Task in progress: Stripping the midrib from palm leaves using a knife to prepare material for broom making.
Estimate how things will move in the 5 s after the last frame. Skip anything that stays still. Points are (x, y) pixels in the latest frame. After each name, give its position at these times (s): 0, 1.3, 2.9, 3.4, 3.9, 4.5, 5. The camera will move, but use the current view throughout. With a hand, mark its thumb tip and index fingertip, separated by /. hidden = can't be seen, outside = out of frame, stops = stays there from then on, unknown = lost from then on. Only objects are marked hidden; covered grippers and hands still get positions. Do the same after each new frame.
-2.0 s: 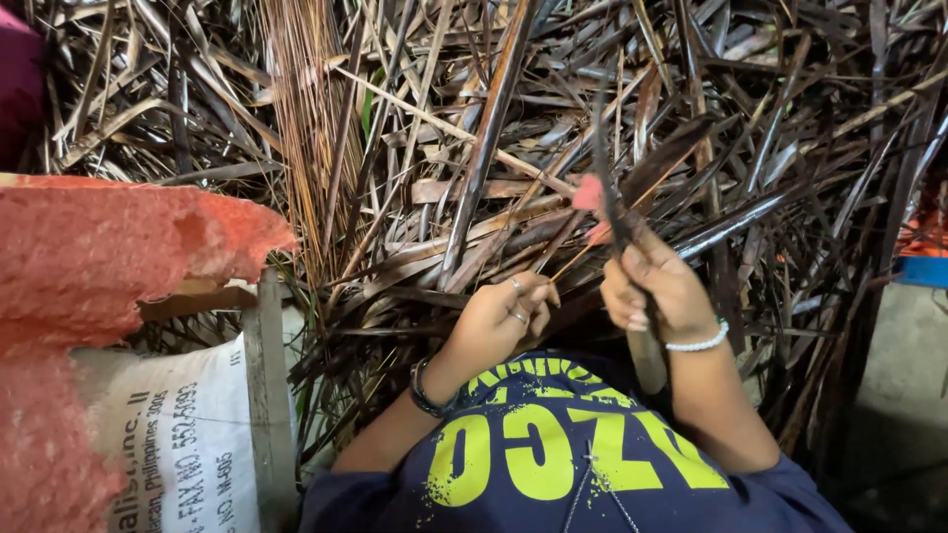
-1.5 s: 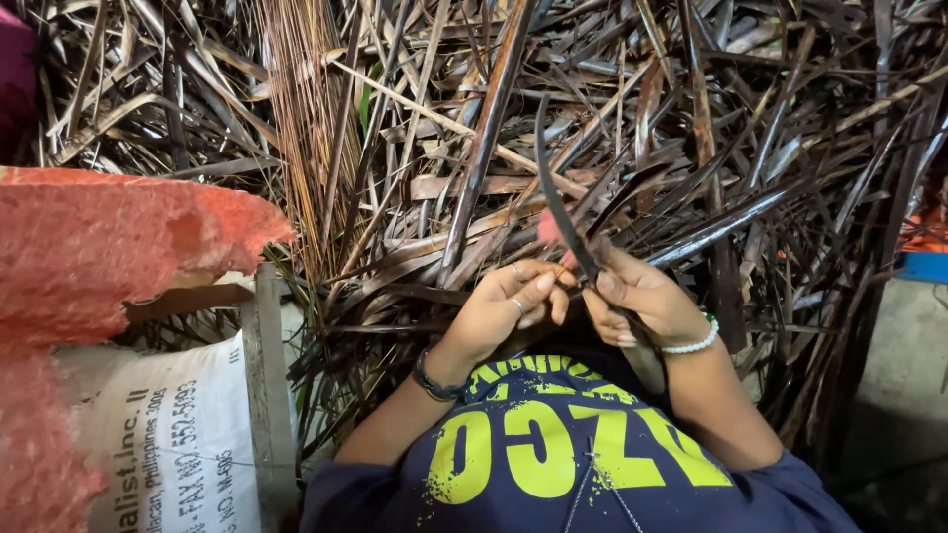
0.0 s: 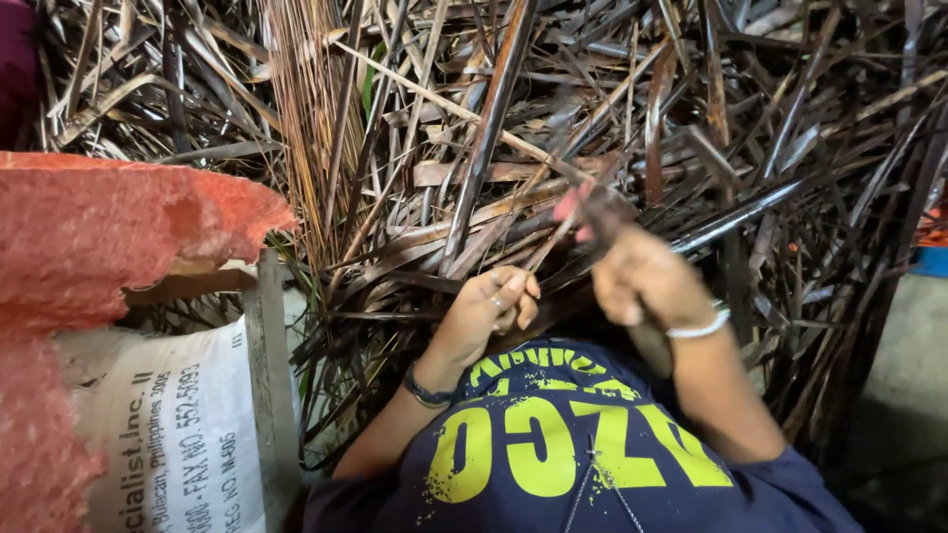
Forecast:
curved knife with wooden handle: (604, 230) (544, 268) (657, 204) stops
long brown palm leaf with midrib: (493, 116) (493, 116) (493, 116) (493, 116) (496, 109) (440, 92) (523, 109)
left hand: (524, 275)/(538, 287) (526, 277)/(537, 296) (69, 284)/(55, 251) (305, 176)/(302, 164) (459, 237)/(446, 223) (441, 195)/(422, 153) (482, 230)/(479, 185)
right hand: (614, 271)/(612, 269) (559, 280)/(528, 253) (658, 204)/(653, 193) (660, 204)/(651, 186) (660, 203)/(652, 176) stops

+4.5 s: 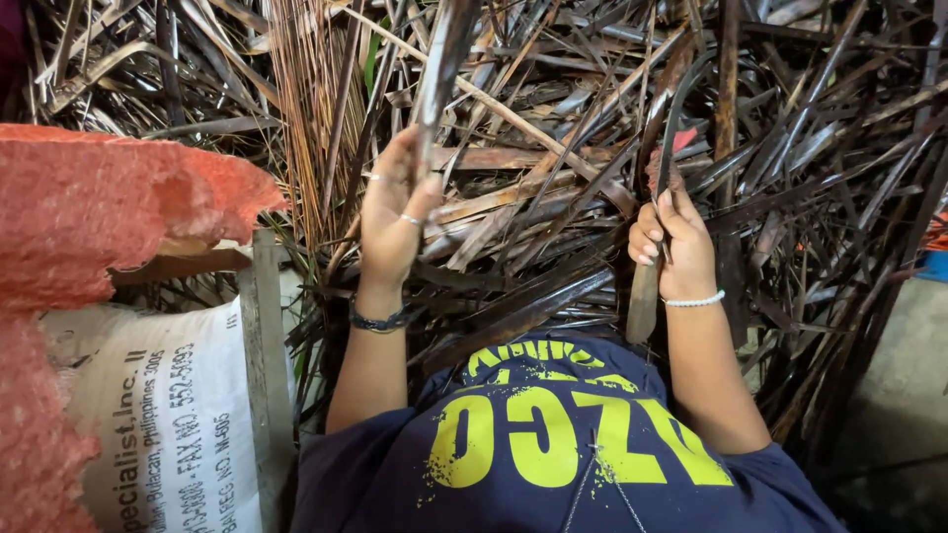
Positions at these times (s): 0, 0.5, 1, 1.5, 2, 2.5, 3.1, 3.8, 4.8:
curved knife with wooden handle: (661, 192) (661, 193) (661, 194) (590, 233) (570, 247) (566, 242) (556, 228) (549, 228) (551, 241)
long brown palm leaf with midrib: (443, 67) (526, 90) (500, 74) (652, 81) (670, 99) (691, 108) (748, 170) (732, 102) (735, 160)
left hand: (441, 179)/(423, 134) (482, 217)/(481, 170) (469, 195)/(478, 148) (558, 225)/(565, 220) (556, 235)/(545, 246) (524, 230)/(541, 225) (516, 214)/(537, 201) (504, 208)/(517, 190) (513, 243)/(529, 236)
right hand: (663, 197)/(655, 170) (665, 198)/(658, 168) (665, 198)/(659, 166) (612, 254)/(594, 206) (582, 256)/(563, 218) (580, 249)/(557, 211) (567, 230)/(539, 217) (563, 230)/(544, 195) (574, 252)/(542, 240)

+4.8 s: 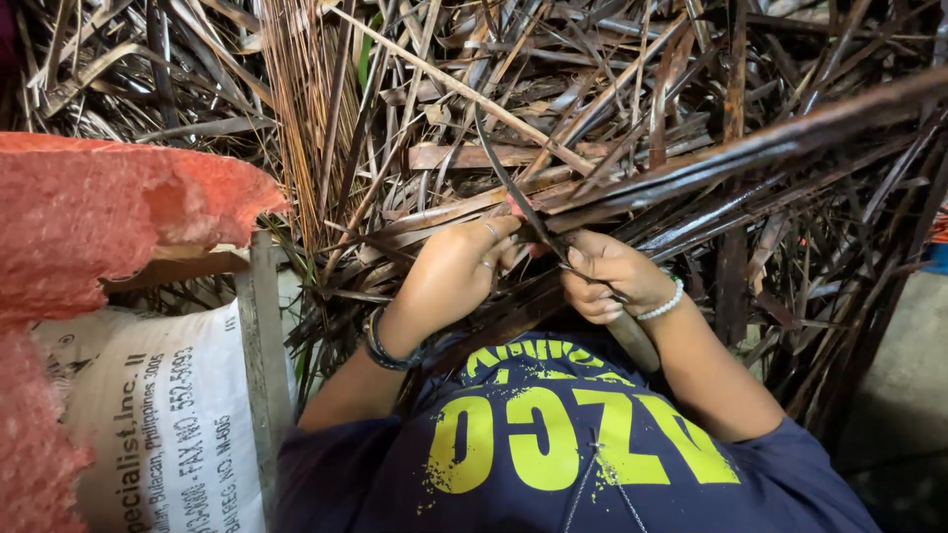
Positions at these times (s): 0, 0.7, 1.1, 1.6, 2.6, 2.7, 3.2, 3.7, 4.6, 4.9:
curved knife with wooden handle: (548, 240) (543, 237) (541, 240) (595, 192) (570, 172) (577, 175) (617, 155) (737, 144) (909, 246) (871, 196)
long brown palm leaf with midrib: (733, 157) (726, 162) (717, 124) (653, 133) (685, 83) (687, 92) (680, 123) (686, 140) (633, 206) (640, 194)
left hand: (509, 242)/(525, 236) (495, 243)/(515, 222) (500, 242)/(518, 243) (458, 269)/(470, 284) (568, 208)/(550, 190) (567, 210)/(549, 195) (497, 244)/(493, 229) (409, 278)/(422, 271) (348, 253)/(354, 254) (410, 237)/(401, 202)
right hand: (571, 251)/(539, 239) (559, 246)/(543, 250) (561, 243)/(540, 238) (595, 203)/(590, 210) (573, 206)/(565, 185) (577, 200)/(569, 179) (618, 171)/(615, 180) (733, 144)/(744, 117) outside (879, 191)/(921, 170)

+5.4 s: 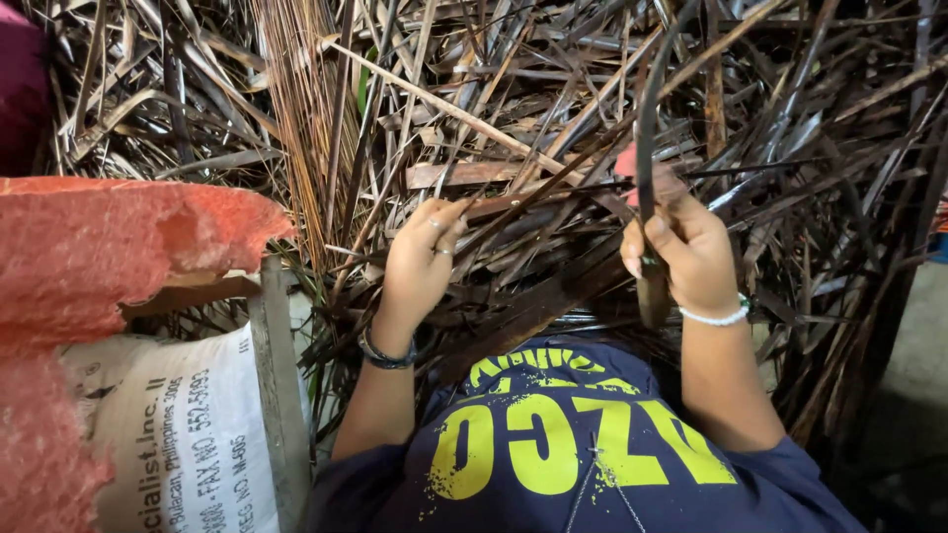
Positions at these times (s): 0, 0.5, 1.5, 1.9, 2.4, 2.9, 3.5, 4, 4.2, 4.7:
curved knife with wooden handle: (646, 185) (677, 172) (802, 173) (646, 193) (561, 232) (601, 223) (571, 227) (579, 227) (571, 228) (569, 233)
long brown palm leaf with midrib: (630, 175) (631, 165) (643, 148) (642, 155) (648, 180) (668, 180) (649, 178) (659, 179) (649, 180) (623, 190)
left hand: (457, 222)/(469, 208) (465, 257)/(485, 239) (449, 264)/(446, 244) (511, 274)/(507, 223) (519, 249)/(532, 240) (377, 198)/(385, 177) (533, 257)/(542, 260) (495, 250)/(478, 177) (522, 256)/(531, 226) (531, 257)/(538, 276)
right hand: (647, 217)/(633, 188) (688, 183)/(677, 130) (802, 175)/(826, 163) (651, 214)/(640, 190) (575, 244)/(554, 207) (614, 236)/(596, 214) (584, 251)/(557, 216) (596, 257)/(570, 217) (591, 262)/(567, 220) (585, 263)/(560, 212)

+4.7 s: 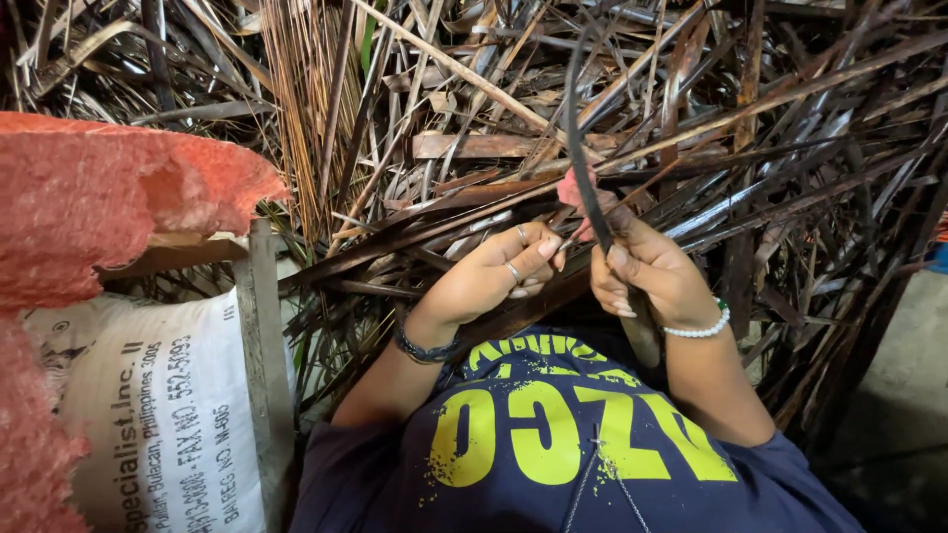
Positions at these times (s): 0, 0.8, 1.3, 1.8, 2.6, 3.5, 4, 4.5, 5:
curved knife with wooden handle: (595, 219) (565, 253) (571, 244) (637, 208) (622, 192) (652, 180) (705, 161) (771, 142) (802, 145)
long brown palm leaf with midrib: (659, 178) (669, 200) (674, 193) (663, 185) (634, 165) (635, 173) (645, 183) (650, 181) (657, 184)
left hand: (552, 242)/(557, 262) (558, 251)/(562, 253) (558, 246)/(557, 249) (562, 246)/(565, 241) (542, 246)/(554, 241) (513, 258)/(527, 249) (437, 286)/(468, 271) (364, 301)/(392, 288) (371, 295)/(390, 280)
right hand: (609, 252)/(588, 195) (584, 277)/(556, 233) (596, 260)/(583, 240) (643, 226)/(622, 174) (633, 225)/(606, 200) (657, 210)/(641, 190) (702, 180)/(696, 175) (761, 160)/(779, 148) (794, 153)/(814, 102)

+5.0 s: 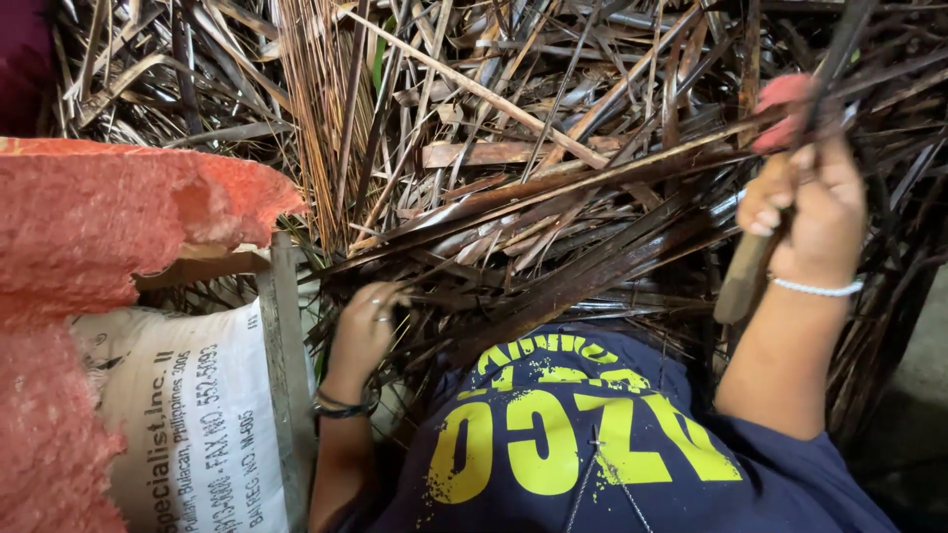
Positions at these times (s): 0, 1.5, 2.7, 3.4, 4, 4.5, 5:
curved knife with wooden handle: (803, 141) (587, 224) (620, 194) (686, 163) (567, 244) (707, 165) (662, 194)
long brown palm leaf with midrib: (659, 185) (603, 206) (626, 189) (627, 188) (629, 208) (643, 195) (639, 209)
left hand: (385, 304)/(402, 289) (491, 291)/(503, 289) (477, 294)/(482, 283) (418, 319)/(435, 304) (521, 278)/(535, 275) (461, 312)/(478, 313) (547, 262)/(565, 257)
right hand: (795, 149)/(812, 99) (598, 235)/(579, 230) (630, 210)/(615, 201) (692, 173)/(674, 145) (603, 252)/(581, 228) (703, 181)/(710, 199) (672, 215)/(653, 192)

